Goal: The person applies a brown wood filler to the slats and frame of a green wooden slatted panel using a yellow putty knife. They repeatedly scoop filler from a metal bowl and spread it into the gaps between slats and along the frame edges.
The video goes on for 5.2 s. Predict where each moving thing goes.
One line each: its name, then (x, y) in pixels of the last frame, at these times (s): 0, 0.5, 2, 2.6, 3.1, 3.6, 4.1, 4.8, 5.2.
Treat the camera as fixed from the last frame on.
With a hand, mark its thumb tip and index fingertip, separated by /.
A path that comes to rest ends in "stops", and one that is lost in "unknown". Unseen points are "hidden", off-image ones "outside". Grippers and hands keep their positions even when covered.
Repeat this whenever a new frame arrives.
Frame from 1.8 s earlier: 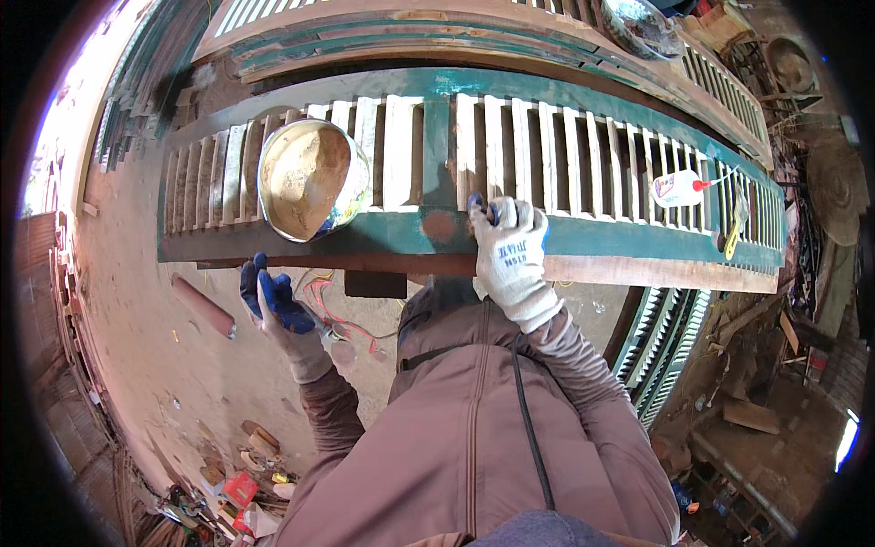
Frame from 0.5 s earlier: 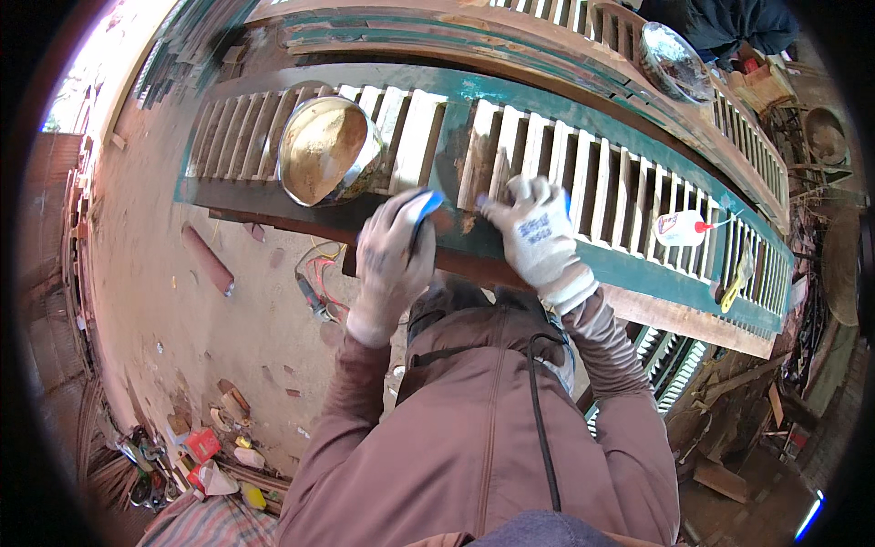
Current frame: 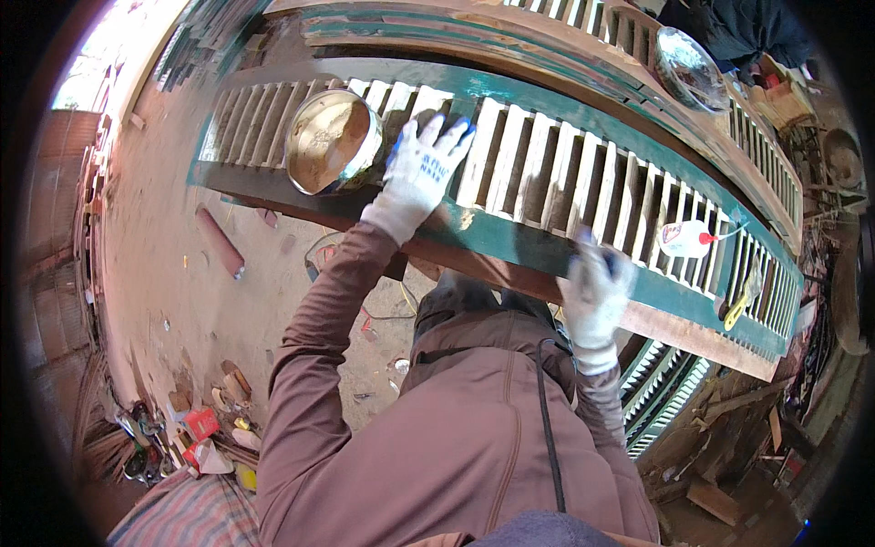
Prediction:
white glue bottle with red nozzle: (685, 239) (692, 236) (565, 191) (562, 177) (561, 180) (561, 169) (561, 170) (561, 170) (561, 198)
left hand: (441, 159)/(465, 129) (423, 225)/(442, 199) (422, 203)/(414, 180) stops
right hand: (583, 267)/(582, 233) (661, 229)/(717, 230) (560, 209)/(571, 162) (556, 196)/(569, 147) (556, 201)/(571, 152) (556, 189)/(570, 141) (557, 190)/(570, 141) (559, 190)/(570, 142) (557, 219)/(570, 168)

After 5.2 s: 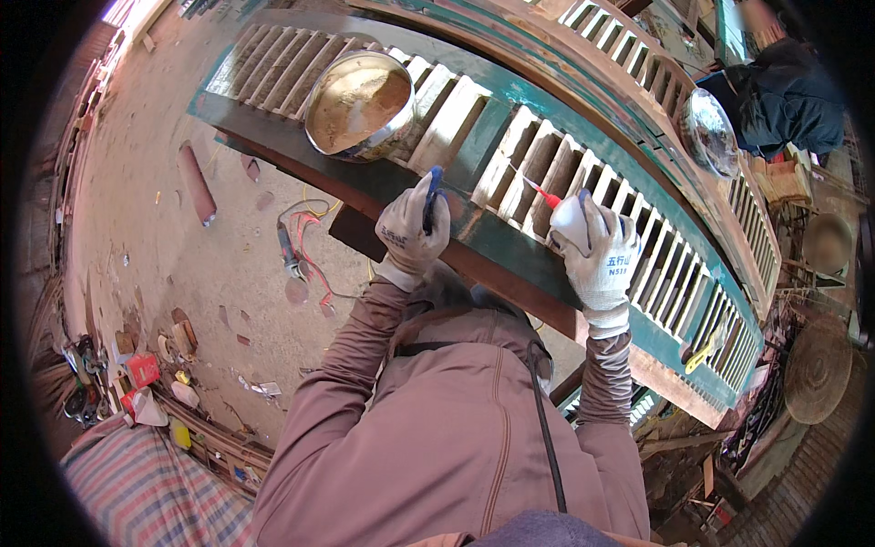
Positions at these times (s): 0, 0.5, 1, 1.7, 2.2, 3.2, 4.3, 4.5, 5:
open tin can of tan powder: (360, 105) (360, 105) (360, 105) (360, 105) (365, 112) (414, 113) (576, 20) (594, 41) (620, 43)
white glue bottle with red nozzle: (571, 220) (561, 252) (565, 253) (565, 261) (460, 158) (391, 102) (574, 6) (595, 27) (618, 30)
yellow-handled putty knife: (707, 347) (707, 347) (707, 347) (707, 347) (707, 347) (707, 347) (707, 347) (698, 348) (713, 414)
left hand: (434, 196)/(430, 171) (435, 194)/(431, 170) (437, 192)/(433, 167) (395, 188)/(334, 174) (347, 153)/(317, 126) (342, 116)/(349, 86) (572, 7)/(562, 5) (578, 26)/(560, 26) (665, 111)/(646, 109)
right hand: (559, 238)/(584, 195) (549, 270)/(573, 225) (550, 268)/(579, 224) (558, 268)/(603, 228) (483, 181)/(522, 137) (533, 274)/(548, 277) (691, 371)/(712, 351) (681, 353)/(690, 330) (702, 404)/(711, 409)

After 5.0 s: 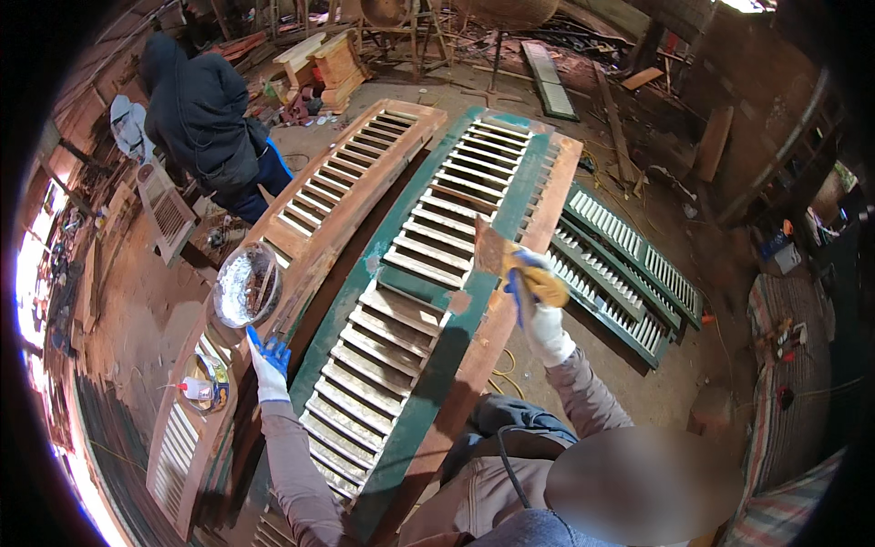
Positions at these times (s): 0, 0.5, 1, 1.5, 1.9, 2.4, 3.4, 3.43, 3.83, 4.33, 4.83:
yellow-handled putty knife: (520, 267) (614, 301) (594, 173) (579, 187) (562, 220) (554, 184) (575, 116) (573, 117) (571, 133) (569, 123) (559, 115)
metal bowl of brown filler with a stick: (247, 284) (235, 287) (345, 185) (518, 190) (530, 198) (552, 151) (484, 192) (484, 191) (473, 208) (468, 217) (462, 228)
left hand: (246, 334)/(256, 330) (238, 309)/(248, 306) (319, 264)/(333, 263) (449, 219)/(452, 213) (477, 200)/(472, 193) (508, 180)/(489, 176) (466, 273)/(436, 268) (466, 272)/(435, 266) (449, 287)/(425, 283) (442, 292)/(420, 286) (437, 307)/(416, 300)
right hand: (514, 273)/(519, 257) (615, 292)/(603, 279) (590, 172)/(571, 164) (560, 202)/(540, 187) (548, 218)/(533, 201) (543, 188)/(532, 169) (566, 122)/(559, 114) (564, 123)/(555, 115) (563, 143)/(552, 136) (560, 133)/(547, 132) (552, 131)/(541, 123)

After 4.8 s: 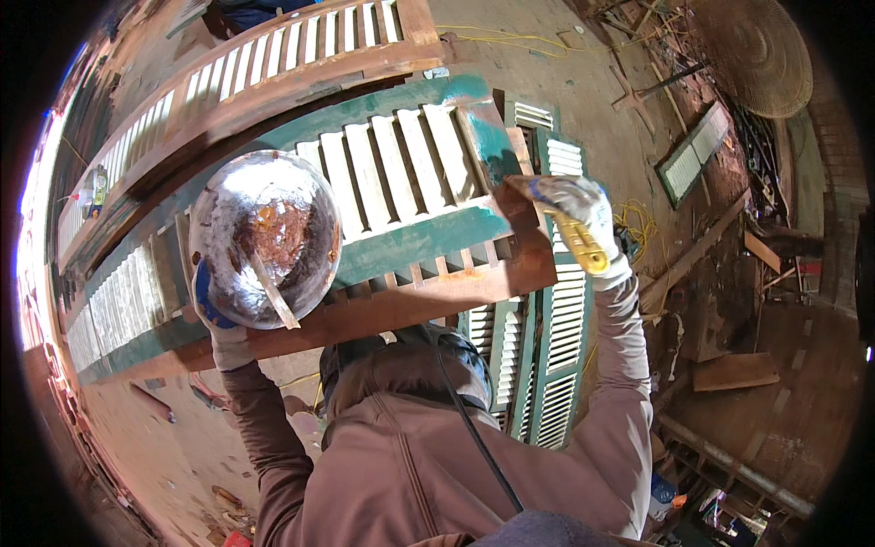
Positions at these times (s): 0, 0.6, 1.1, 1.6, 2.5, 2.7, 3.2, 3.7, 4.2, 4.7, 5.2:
yellow-handled putty knife: (563, 224) (510, 122) (520, 122) (537, 115) (241, 357) (245, 372) (219, 370) (197, 376) (173, 286) (171, 271) (173, 267)
metal bowl of brown filler with a stick: (267, 239) (272, 250) (240, 327) (239, 436) (169, 406) (148, 392) (110, 297) (118, 259) (117, 252) (128, 257) (127, 258)
left hand: (206, 286)/(204, 262) (218, 293)/(209, 274) (219, 379)/(205, 366) (247, 484)/(239, 468) (182, 439)/(175, 443) (165, 424)/(154, 430) (113, 339)/(98, 335) (111, 296)/(102, 286) (114, 293)/(102, 283) (112, 301)/(109, 287) (111, 300)/(109, 287)
right hand: (538, 224)/(536, 199) (508, 125)/(494, 108) (516, 120)/(499, 105) (522, 123)/(511, 113) (236, 346)/(221, 328) (243, 361)/(223, 339) (225, 356)/(207, 329) (205, 364)/(197, 335) (182, 277)/(177, 252) (179, 263)/(178, 240) (179, 269)/(177, 240)

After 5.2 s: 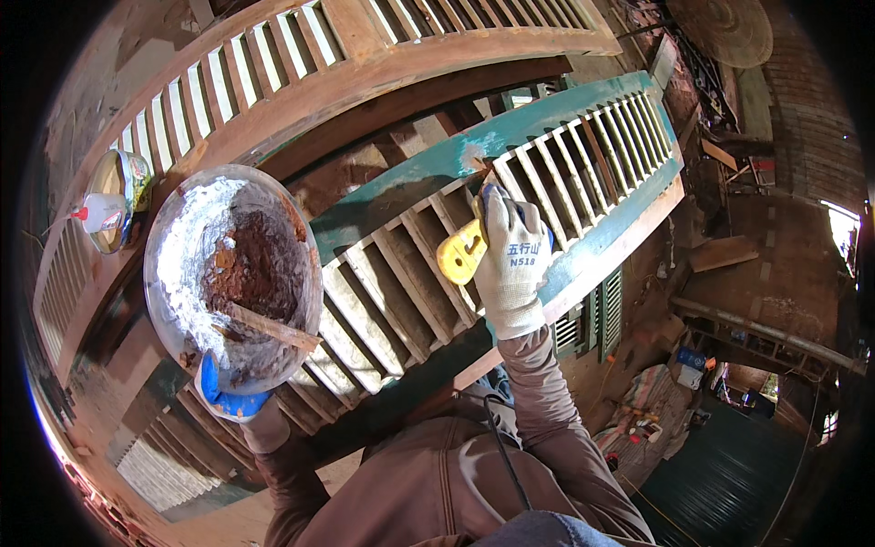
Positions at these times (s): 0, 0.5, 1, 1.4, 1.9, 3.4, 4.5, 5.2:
yellow-handled putty knife: (472, 232) (474, 229) (477, 221) (557, 316) (555, 343) (515, 355) (297, 509) (248, 498)
metal bowl of brown filler with a stick: (234, 279) (235, 278) (237, 278) (231, 276) (215, 263) (335, 541) (212, 525) (187, 491)
left hand: (229, 366)/(207, 348) (232, 368)/(208, 352) (234, 370)/(212, 352) (243, 360)/(208, 349) (225, 336)/(194, 332) outside outside/(228, 535) (210, 527)/(205, 518)
right hand: (494, 231)/(493, 191) (485, 228)/(493, 191) (481, 220)/(487, 179) (539, 285)/(546, 264) (552, 319)/(559, 302) (489, 358)/(473, 349) (285, 498)/(265, 499) (235, 483)/(216, 473)

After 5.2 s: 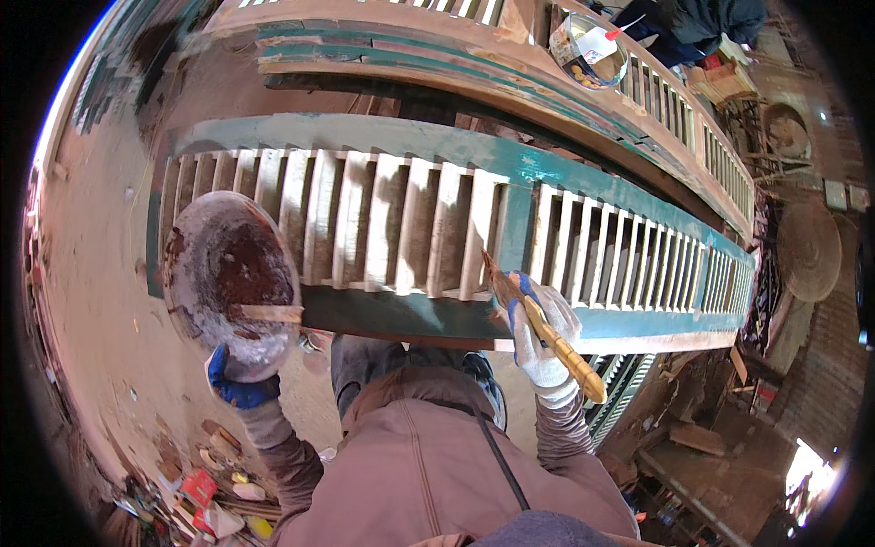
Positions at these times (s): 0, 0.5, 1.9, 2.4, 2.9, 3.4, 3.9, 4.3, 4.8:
yellow-handled putty knife: (541, 328) (409, 378) (417, 316) (531, 313) (482, 233) (486, 227) (577, 229) (547, 172) (566, 234)
metal bowl of brown filler with a stick: (234, 286) (256, 265) (294, 297) (224, 224) (204, 212) (201, 213) (204, 222) (218, 242) (224, 238)
left hand: (218, 354)/(218, 337) (219, 333)/(222, 309) (261, 355)/(257, 316) (166, 279)/(178, 268) (160, 265)/(162, 247) (158, 267)/(156, 251) (156, 273)/(158, 263) (164, 287)/(167, 278) (174, 287)/(170, 275)
right hand: (516, 307)/(518, 279) (376, 351)/(390, 315) (375, 309)/(367, 282) (521, 279)/(536, 258) (501, 242)/(522, 212) (501, 241)/(523, 208) (556, 219)/(555, 242) (530, 171)/(533, 192) (548, 219)/(563, 234)

